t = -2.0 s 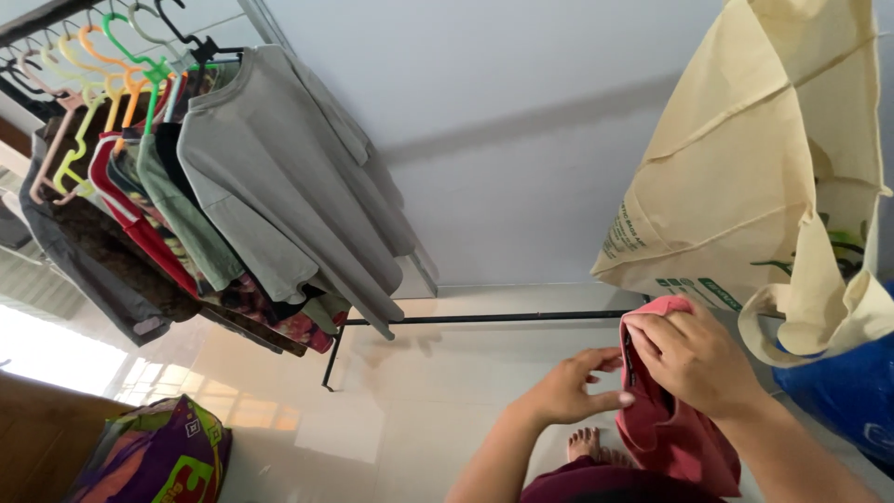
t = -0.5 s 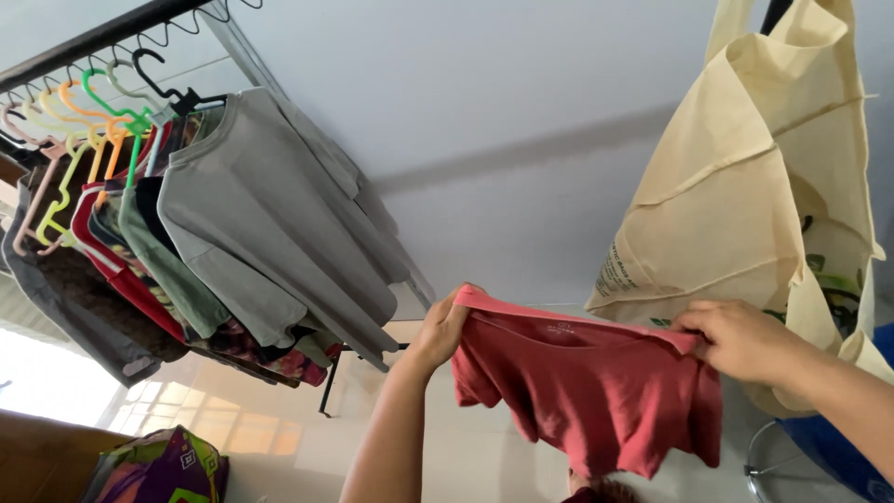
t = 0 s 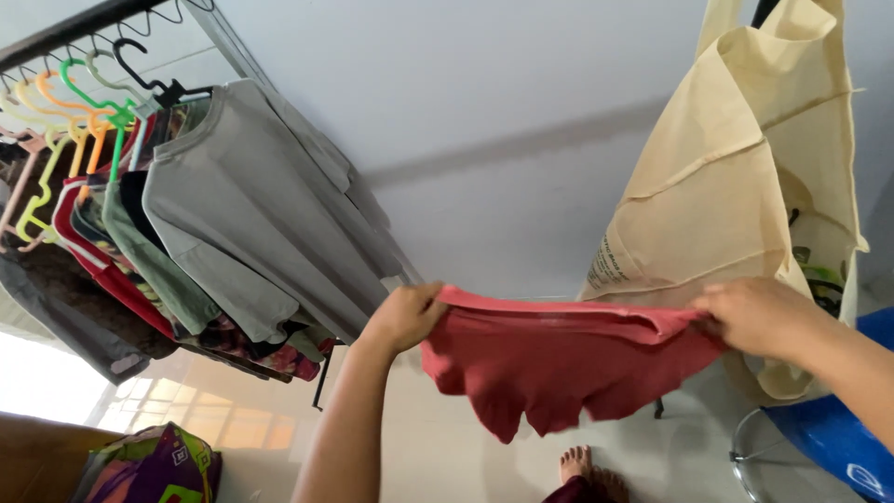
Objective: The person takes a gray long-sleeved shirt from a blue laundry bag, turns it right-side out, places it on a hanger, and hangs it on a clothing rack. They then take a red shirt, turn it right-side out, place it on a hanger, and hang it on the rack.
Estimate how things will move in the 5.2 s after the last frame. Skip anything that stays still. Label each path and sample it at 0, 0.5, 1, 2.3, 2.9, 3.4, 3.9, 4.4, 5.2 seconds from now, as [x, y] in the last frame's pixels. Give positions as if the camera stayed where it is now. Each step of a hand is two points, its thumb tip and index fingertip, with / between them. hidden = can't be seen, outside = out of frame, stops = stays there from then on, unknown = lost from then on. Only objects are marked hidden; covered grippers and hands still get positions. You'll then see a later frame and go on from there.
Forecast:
red shirt: [566, 356] [707, 368] [653, 373] [587, 372] [562, 405] [645, 403] [680, 419] [600, 408] [644, 472]
black plastic hanger: hidden hidden hidden hidden hidden hidden hidden [789, 266] [855, 262]
cream tote bag: [733, 203] [733, 203] [733, 203] [733, 203] [733, 203] [757, 211] [712, 217] [755, 215] [762, 227]
left hand: [444, 291]/[438, 312] [507, 326]/[511, 314] [602, 405]/[602, 382] [498, 357]/[510, 366] [542, 375]/[533, 382] [619, 387]/[615, 393] [651, 400]/[650, 394] [609, 402]/[597, 412] [632, 448]/[641, 449]
right hand: [710, 322]/[693, 324] [721, 270]/[668, 248] [749, 271]/[698, 239] [697, 386]/[656, 342] [736, 333]/[803, 285] [713, 341]/[734, 302] [711, 308]/[723, 276] [763, 303]/[751, 293] outside

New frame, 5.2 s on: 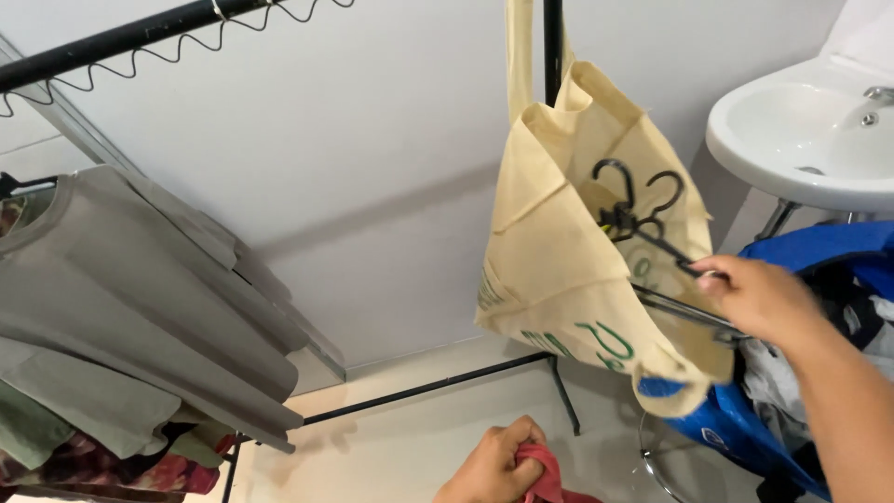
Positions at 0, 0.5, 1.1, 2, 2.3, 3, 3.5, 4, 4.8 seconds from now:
red shirt: [545, 478] [545, 485] [580, 459] [562, 479] [558, 458] [574, 459] [550, 455] [530, 439] [468, 480]
black plastic hanger: [657, 265] [610, 290] [589, 300] [637, 301] [681, 282] [741, 210] [694, 320] [659, 335] [482, 385]
thin black hanger: [643, 240] [618, 271] [612, 290] [616, 303] [615, 292] [619, 289] [608, 360] stops
cream tote bag: [587, 245] [587, 245] [559, 241] [573, 246] [579, 249] [578, 246] [559, 253] stops
left hand: [532, 458]/[539, 456] [591, 443]/[598, 401] [617, 394]/[626, 380] [611, 391]/[621, 378] [601, 384]/[612, 369] [594, 372]/[610, 363] [574, 351]/[577, 339] [519, 357]/[531, 356] [429, 418]/[427, 412]
right hand: [704, 280]/[694, 273] [644, 322]/[625, 283] [603, 335]/[598, 296] [667, 331]/[646, 304] [786, 331]/[760, 300] [807, 289]/[801, 260] [746, 343]/[724, 327] [656, 351]/[646, 336] [469, 413]/[479, 411]

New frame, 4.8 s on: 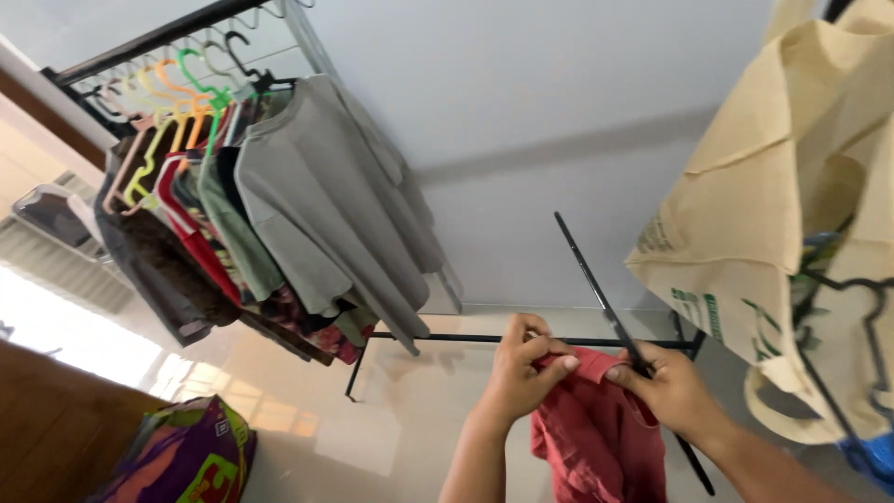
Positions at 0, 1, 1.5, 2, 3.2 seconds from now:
red shirt: [598, 430] [562, 424] [551, 428] [522, 413] [541, 274]
black plastic hanger: [629, 347] [590, 311] [633, 371] [644, 400] [605, 328]
left hand: [574, 359]/[572, 353] [548, 368]/[545, 379] [515, 335]/[529, 334] [521, 317]/[526, 320] [592, 428]/[593, 395]
right hand: [608, 370]/[618, 372] [584, 352]/[605, 362] [656, 374]/[638, 379] [667, 410]/[654, 423] [620, 332]/[612, 328]

